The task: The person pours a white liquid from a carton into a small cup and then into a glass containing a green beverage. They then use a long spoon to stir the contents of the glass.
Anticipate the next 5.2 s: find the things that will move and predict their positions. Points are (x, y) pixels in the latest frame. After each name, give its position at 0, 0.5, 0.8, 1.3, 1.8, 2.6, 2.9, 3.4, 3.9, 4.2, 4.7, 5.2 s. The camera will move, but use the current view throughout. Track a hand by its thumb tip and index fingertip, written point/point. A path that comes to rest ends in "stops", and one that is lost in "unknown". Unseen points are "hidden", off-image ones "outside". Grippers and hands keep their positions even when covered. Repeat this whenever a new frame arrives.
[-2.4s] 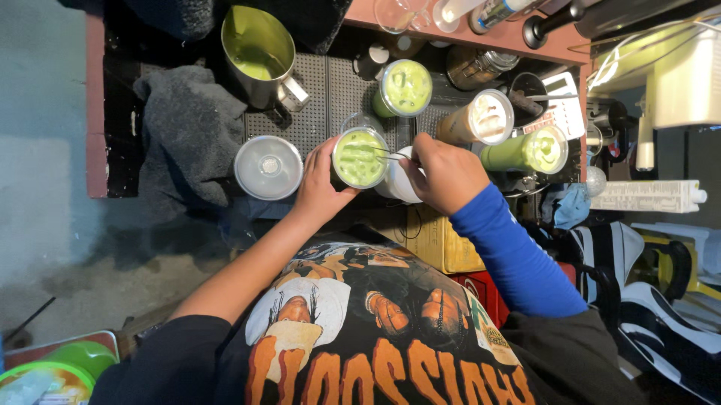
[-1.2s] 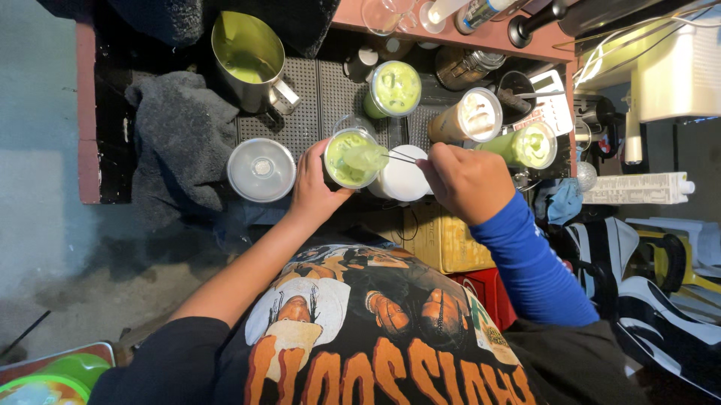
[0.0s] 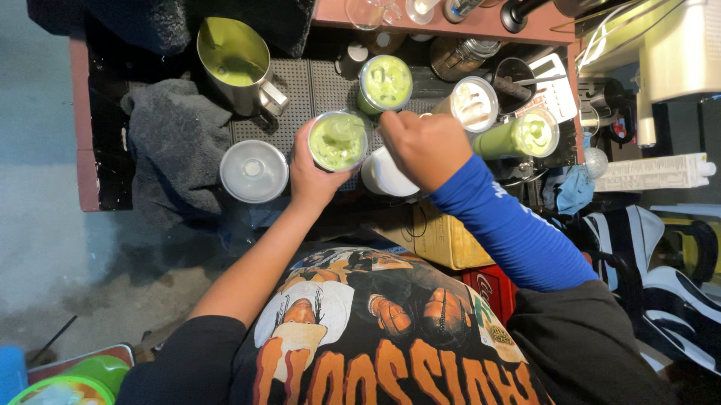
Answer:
thin metal tongs: (373, 126) (368, 134) (368, 151) (340, 144) (339, 145) (365, 131) (372, 142) (375, 153) (388, 140) (371, 151) (377, 157) (381, 143)
right hand: (387, 132)/(398, 133) (383, 136)/(392, 129) (383, 143)/(402, 145) (353, 133)/(366, 127) (356, 148)/(365, 135) (382, 133)/(387, 123) (376, 148)/(385, 139) (384, 157)/(394, 147) (401, 150)/(412, 135) (380, 157)/(393, 142) (398, 157)/(409, 151) (403, 141)/(416, 139)

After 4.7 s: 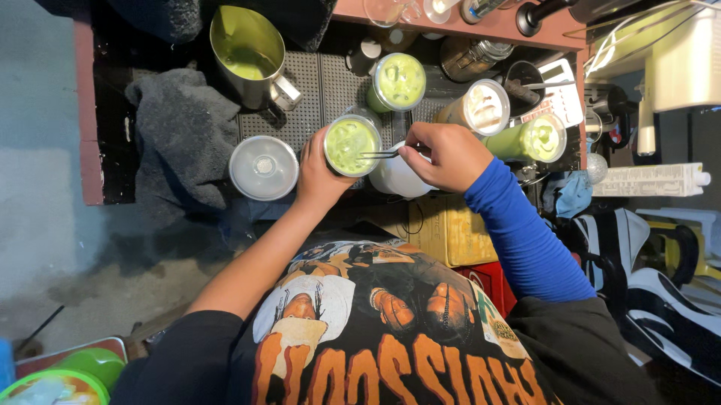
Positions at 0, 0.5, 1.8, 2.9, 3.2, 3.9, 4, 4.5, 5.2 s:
thin metal tongs: (382, 154) (386, 139) (390, 153) (387, 148) (385, 138) (373, 132) (372, 130) (367, 141) (377, 142)
right hand: (403, 153)/(414, 148) (408, 137)/(421, 136) (408, 149)/(421, 148) (408, 155)/(422, 148) (405, 145)/(423, 140) (372, 137)/(382, 131) (371, 138)/(380, 132) (381, 134)/(394, 134) (396, 140)/(409, 137)

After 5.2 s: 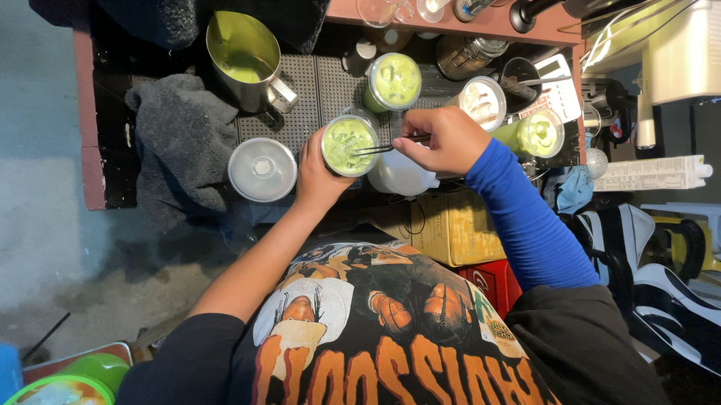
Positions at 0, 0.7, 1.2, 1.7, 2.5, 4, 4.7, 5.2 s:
clear plastic cup of iced matcha: (349, 146) (352, 146) (350, 143) (342, 138) (336, 147) (351, 151) (349, 148) (334, 127)
thin metal tongs: (379, 149) (372, 149) (388, 151) (389, 159) (575, 94) (402, 146) (384, 154) (407, 135)
matcha-coated ice cube: hidden hidden (358, 138) (445, 113) (550, 83) hidden hidden hidden
left hand: (360, 169)/(329, 127) (362, 168)/(330, 127) (360, 165)/(329, 123) (362, 158)/(320, 122) (366, 160)/(326, 126) (369, 170)/(330, 133) (367, 166)/(326, 129) (361, 147)/(316, 111)
right hand: (397, 146)/(411, 142) (390, 141)/(402, 146) (412, 156)/(423, 159) (402, 163)/(416, 169) (597, 90)/(609, 97) (421, 153)/(434, 155) (404, 156)/(416, 159) (435, 145)/(442, 152)

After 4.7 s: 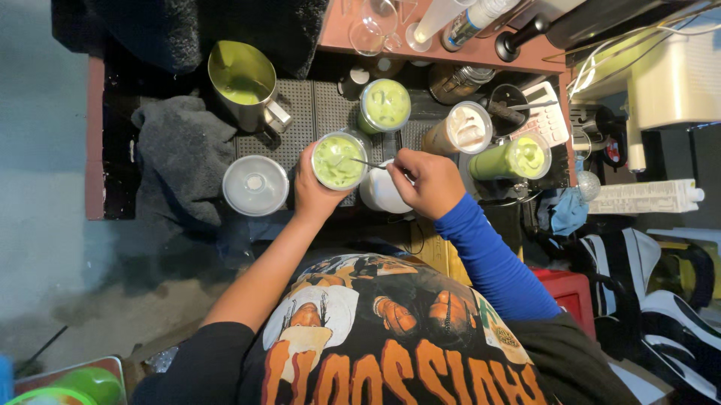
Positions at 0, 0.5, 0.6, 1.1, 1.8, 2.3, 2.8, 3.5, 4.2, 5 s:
clear plastic cup of iced matcha: (339, 161) (325, 141) (325, 142) (330, 157) (343, 156) (338, 148) (342, 146) (335, 153) stops
thin metal tongs: (373, 164) (395, 147) (396, 147) (395, 146) (394, 149) (382, 155) (488, 129) (454, 155) (367, 153) (373, 153)
matcha-coated ice cube: hidden hidden hidden hidden hidden (349, 147) (458, 100) hidden hidden hidden
left hand: (356, 179)/(317, 142) (351, 160)/(308, 125) (350, 160)/(308, 126) (356, 172)/(318, 138) (362, 174)/(330, 135) (360, 166)/(326, 126) (363, 166)/(330, 125) (356, 172)/(322, 133) stops
right hand: (392, 166)/(403, 170) (421, 156)/(428, 163) (420, 155)/(428, 163) (420, 153)/(429, 161) (418, 155)/(425, 164) (405, 162)/(412, 168) (510, 141)/(511, 153) (463, 160)/(477, 159) (386, 154)/(395, 153) (381, 154)/(396, 152)

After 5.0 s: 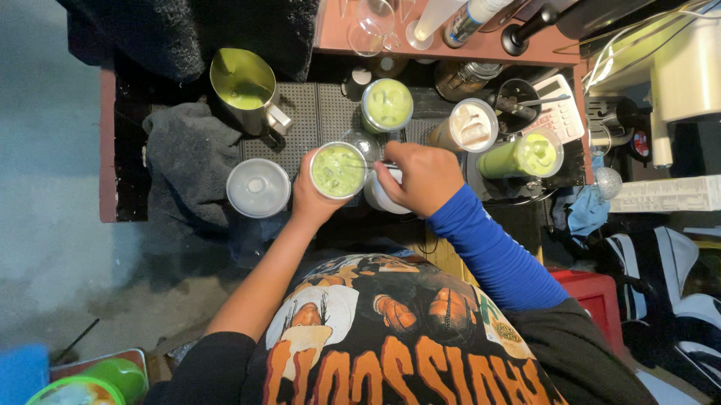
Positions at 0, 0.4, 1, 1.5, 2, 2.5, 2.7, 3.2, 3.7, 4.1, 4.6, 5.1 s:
thin metal tongs: (368, 166) (361, 162) (348, 177) (354, 161) (359, 172) (369, 178) (357, 174) (354, 165) (349, 164) (364, 170) (347, 163) (351, 163)
right hand: (377, 167)/(392, 164) (365, 171)/(372, 161) (365, 167)/(380, 169) (368, 159)/(385, 156) (362, 174)/(376, 166) (369, 183)/(381, 172) (355, 180)/(368, 172) (375, 166)/(388, 164) (359, 163)/(374, 162) (375, 173)/(389, 165) (362, 163)/(378, 160) (365, 166)/(382, 158)

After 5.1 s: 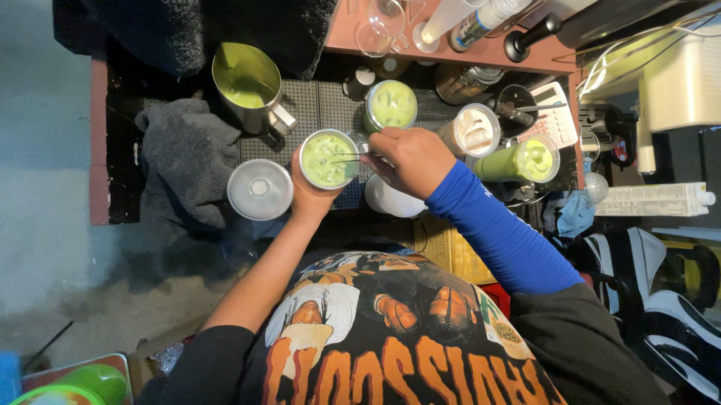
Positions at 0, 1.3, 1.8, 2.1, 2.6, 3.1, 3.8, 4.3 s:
clear plastic cup of iced matcha: (329, 160) (329, 158) (337, 150) (341, 149) (347, 160) (341, 172) (338, 180) (367, 162)
thin metal tongs: (351, 158) (366, 164) (504, 103) (536, 107) (555, 133) (488, 161) (456, 159) (302, 240)
matcha-coated ice cube: hidden (334, 158) (467, 87) (521, 99) hidden hidden hidden hidden
left hand: (353, 177)/(313, 141) (353, 175)/(314, 141) (351, 172)/(314, 139) (352, 171)/(317, 137) (360, 175)/(322, 136) (358, 183)/(321, 148) (359, 193)/(320, 153) (212, 218)/(214, 211)
right hand: (364, 161)/(381, 154) (385, 164)/(401, 169) (517, 112)/(517, 127) (553, 99)/(562, 111) (583, 136)/(587, 155) (519, 169)/(522, 180) (488, 166)/(491, 176) (344, 240)/(336, 245)

